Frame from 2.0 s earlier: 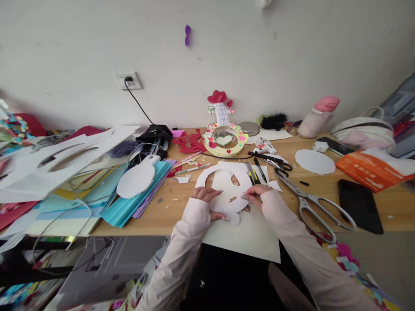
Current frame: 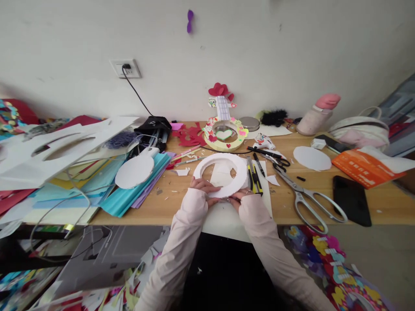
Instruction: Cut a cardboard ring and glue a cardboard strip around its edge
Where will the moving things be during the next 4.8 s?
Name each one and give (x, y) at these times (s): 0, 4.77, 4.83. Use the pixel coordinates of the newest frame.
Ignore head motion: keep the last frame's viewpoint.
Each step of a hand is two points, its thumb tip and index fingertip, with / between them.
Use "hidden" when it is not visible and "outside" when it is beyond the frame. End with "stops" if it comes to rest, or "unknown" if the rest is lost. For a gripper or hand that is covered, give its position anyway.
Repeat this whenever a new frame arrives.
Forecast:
white cardboard ring: (220, 175) (189, 170) (189, 170)
left hand: (220, 197)/(218, 190) (219, 177)/(221, 177) (219, 177)/(220, 177)
right hand: (228, 197)/(224, 197) (241, 172)/(244, 166) (241, 172)/(244, 166)

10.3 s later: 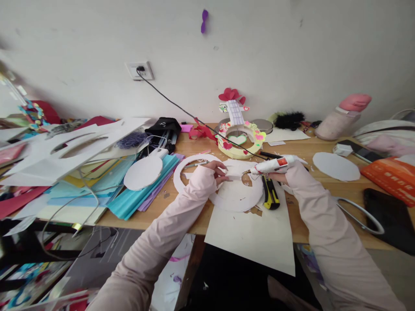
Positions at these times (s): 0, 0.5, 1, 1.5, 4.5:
small white cardboard strip: (233, 175) (225, 166) (224, 162) (219, 156) (220, 158)
white hot glue gun: hidden (273, 163) (274, 161) hidden (251, 177)
left hand: (229, 179)/(223, 171) (231, 168)/(218, 167) (226, 164)/(217, 166) (218, 156)/(214, 160) (217, 160)/(209, 162)

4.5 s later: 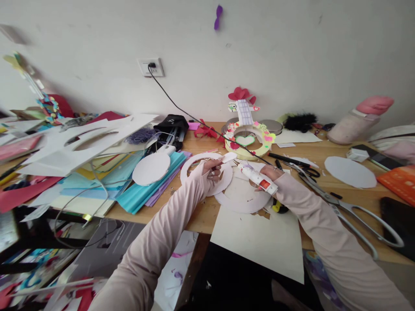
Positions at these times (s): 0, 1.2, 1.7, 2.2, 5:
small white cardboard strip: (228, 157) (228, 158) (228, 158) (228, 158) (241, 168)
white hot glue gun: (259, 179) hidden hidden (261, 176) (322, 139)
left hand: (225, 160)/(217, 162) (226, 160)/(217, 162) (226, 160)/(216, 162) (226, 160)/(216, 162) (242, 171)/(227, 176)

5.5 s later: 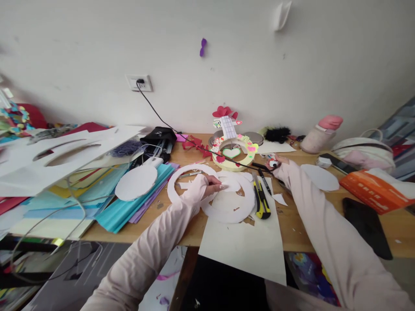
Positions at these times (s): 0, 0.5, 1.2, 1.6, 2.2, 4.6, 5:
white cardboard ring: (193, 185) (193, 185) (193, 185) (193, 185) (193, 185) (182, 157) (218, 184)
small white cardboard strip: (230, 185) (231, 200) (227, 214) (226, 215) (226, 216) hidden hidden
white hot glue gun: (281, 156) (272, 162) stops
left hand: (230, 189)/(220, 189) (226, 203)/(221, 199) (220, 213)/(220, 212) (218, 213)/(219, 211) (218, 212)/(218, 211) (172, 192)/(183, 188) (178, 193)/(198, 195)

